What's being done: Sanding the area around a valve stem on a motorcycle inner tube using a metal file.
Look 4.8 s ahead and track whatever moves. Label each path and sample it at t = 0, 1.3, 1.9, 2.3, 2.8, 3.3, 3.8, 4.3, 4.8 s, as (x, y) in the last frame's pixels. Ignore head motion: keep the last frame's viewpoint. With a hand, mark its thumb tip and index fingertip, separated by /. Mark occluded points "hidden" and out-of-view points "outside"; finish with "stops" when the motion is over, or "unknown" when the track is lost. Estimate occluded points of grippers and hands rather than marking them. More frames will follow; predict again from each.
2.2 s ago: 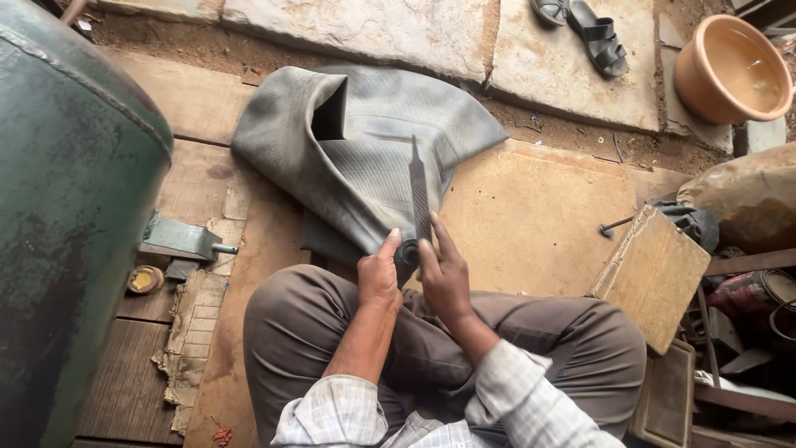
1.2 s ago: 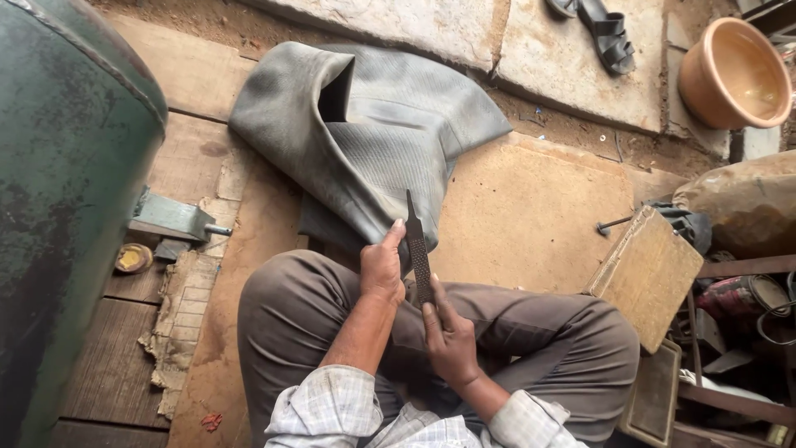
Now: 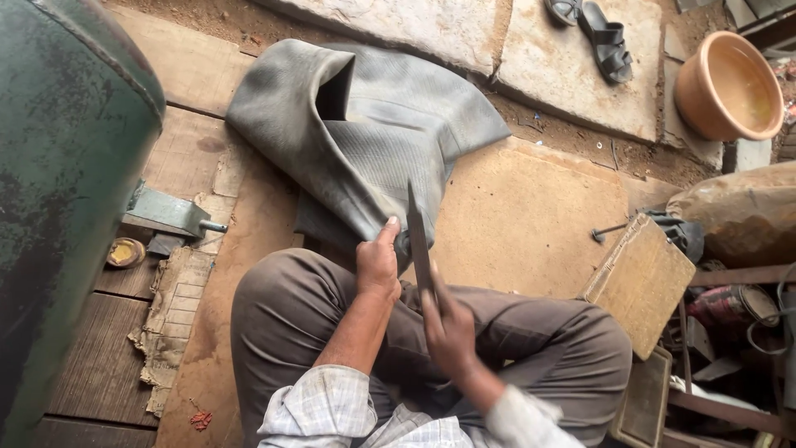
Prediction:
metal file: (418, 244) (400, 192) (389, 193) (422, 244) (424, 266) (424, 254) (415, 249) (386, 214) (376, 208)
left hand: (393, 220)/(406, 228) (387, 226)/(390, 227) (380, 221)/(390, 231) (380, 217)/(385, 241) (380, 218)/(388, 239) (386, 220)/(395, 232) (384, 220)/(399, 227) (378, 215)/(389, 230) (381, 216)/(392, 227)
right hand: (423, 293)/(432, 258) (413, 252)/(422, 220) (410, 252)/(414, 217) (443, 293)/(439, 262) (443, 309)/(442, 274) (444, 303)/(447, 270) (434, 285)/(433, 257) (427, 261)/(425, 235) (422, 254)/(419, 230)

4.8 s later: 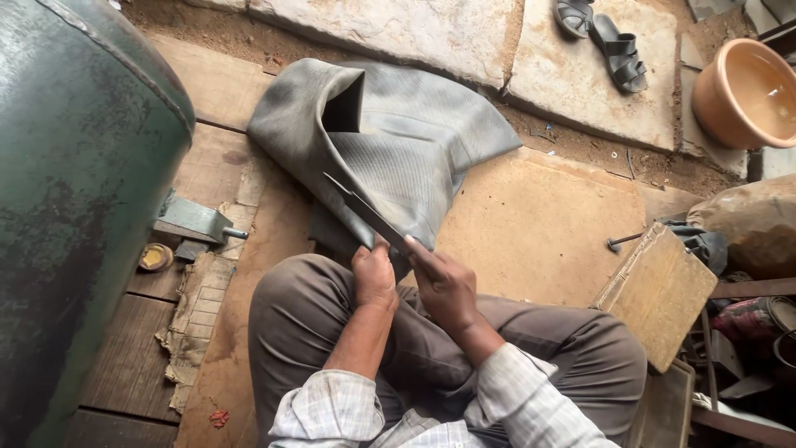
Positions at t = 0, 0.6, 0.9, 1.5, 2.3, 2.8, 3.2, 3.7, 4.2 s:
metal file: (373, 220) (378, 230) (422, 250) (426, 243) (377, 240) (381, 246) (388, 239) (411, 236) (427, 249)
right hand: (419, 264)/(415, 240) (429, 266)/(423, 245) (456, 275)/(449, 255) (459, 263)/(450, 246) (436, 257)/(429, 243) (440, 253)/(435, 242) (446, 253)/(443, 242) (460, 257)/(457, 246) (466, 268)/(465, 256)

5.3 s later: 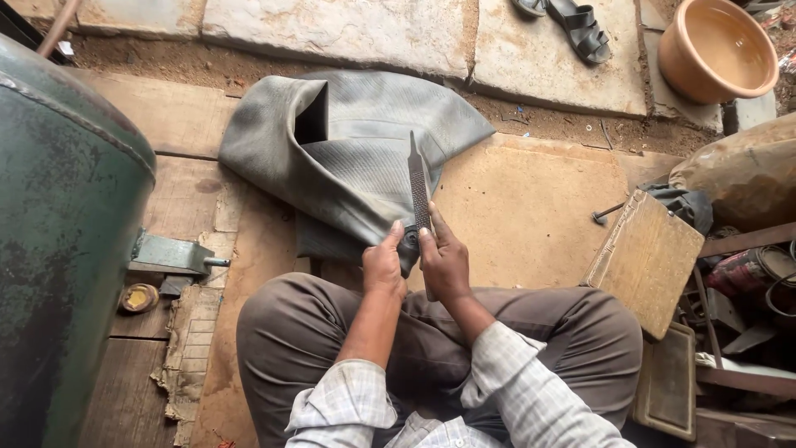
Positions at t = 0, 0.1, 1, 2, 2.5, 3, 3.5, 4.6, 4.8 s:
metal file: (419, 193) (419, 197) (430, 241) (424, 258) (423, 248) (420, 235) (416, 206) (419, 194) (425, 241)
left hand: (398, 223)/(406, 226) (399, 224)/(407, 227) (396, 223)/(406, 238) (399, 223)/(406, 244) (400, 223)/(399, 251) (399, 223)/(409, 234) stops
right hand: (424, 234)/(432, 205) (425, 240)/(434, 210) (433, 282)/(439, 252) (431, 288)/(438, 256) (432, 290)/(441, 258) (429, 277)/(437, 246) (427, 250)/(437, 221) (431, 244)/(438, 214) (437, 285)/(443, 254)

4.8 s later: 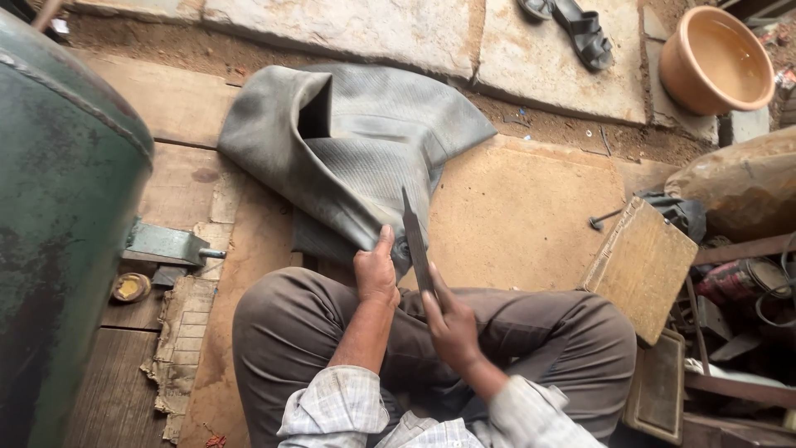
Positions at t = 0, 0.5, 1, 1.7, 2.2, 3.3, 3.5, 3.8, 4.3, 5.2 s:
metal file: (417, 249) (574, 218) (446, 248) (406, 215) (413, 237) (421, 251) (417, 200) (430, 279) (433, 273) (412, 215)
left hand: (385, 227)/(397, 243) (409, 255)/(403, 248) (409, 271)/(399, 267) (406, 262)/(411, 261) (405, 261)/(410, 255) (405, 259)/(408, 254) (405, 260)/(408, 257) (404, 262)/(403, 259) (401, 264)/(403, 254) (407, 267)/(409, 269)
right hand: (428, 294)/(435, 262) (539, 250)/(536, 233) (462, 280)/(444, 280) (417, 261)/(419, 224) (425, 279)/(429, 243) (433, 295)/(436, 259) (424, 248)/(431, 215) (441, 316)/(444, 279) (444, 309)/(447, 274) (416, 257)/(420, 222)

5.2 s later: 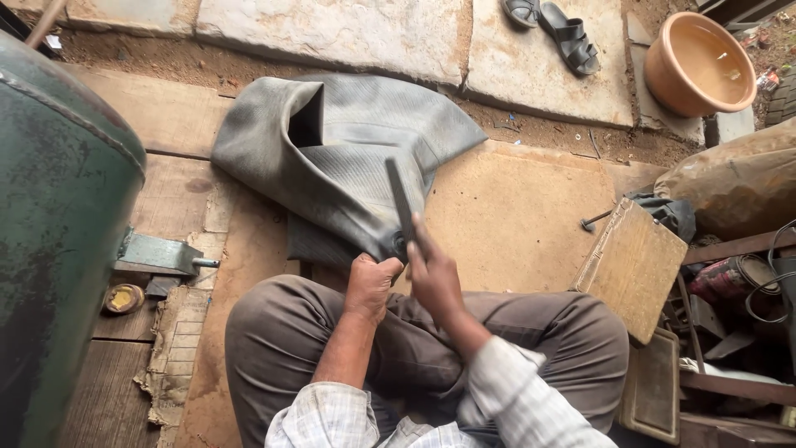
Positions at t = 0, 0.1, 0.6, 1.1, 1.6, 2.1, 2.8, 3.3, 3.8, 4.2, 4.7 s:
metal file: (404, 212) (416, 205) (410, 203) (410, 227) (415, 250) (425, 282) (413, 235) (422, 272) (422, 274) (409, 212) (407, 199)
right hand: (408, 254)/(413, 219) (418, 252)/(427, 218) (413, 246)/(418, 212) (416, 269)/(423, 233) (423, 292)/(429, 253) (432, 314)/(437, 279) (425, 278)/(430, 241) (429, 311)/(431, 275) (433, 308)/(436, 272) (418, 251)/(421, 217) (414, 242)/(415, 213)

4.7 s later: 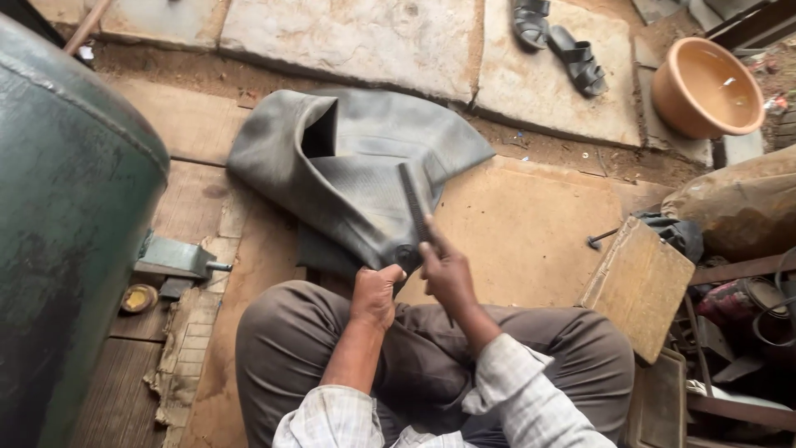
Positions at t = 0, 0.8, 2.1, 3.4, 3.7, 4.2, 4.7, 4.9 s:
metal file: (417, 213) (430, 274) (421, 273) (408, 229) (429, 244) (430, 270) (431, 271) (428, 266)
left hand: (400, 273)/(402, 272) (400, 275)/(401, 272) (402, 272)/(403, 273) (403, 274)/(405, 272) (400, 269)/(405, 259) (390, 247)/(398, 250) (386, 244)/(395, 245) (393, 242)/(402, 245)
right hand: (422, 255)/(423, 227) (439, 307)/(442, 276) (426, 317)/(434, 283) (414, 266)/(422, 233) (438, 279)/(443, 248) (439, 307)/(441, 280) (440, 305)/(443, 279) (435, 301)/(440, 275)

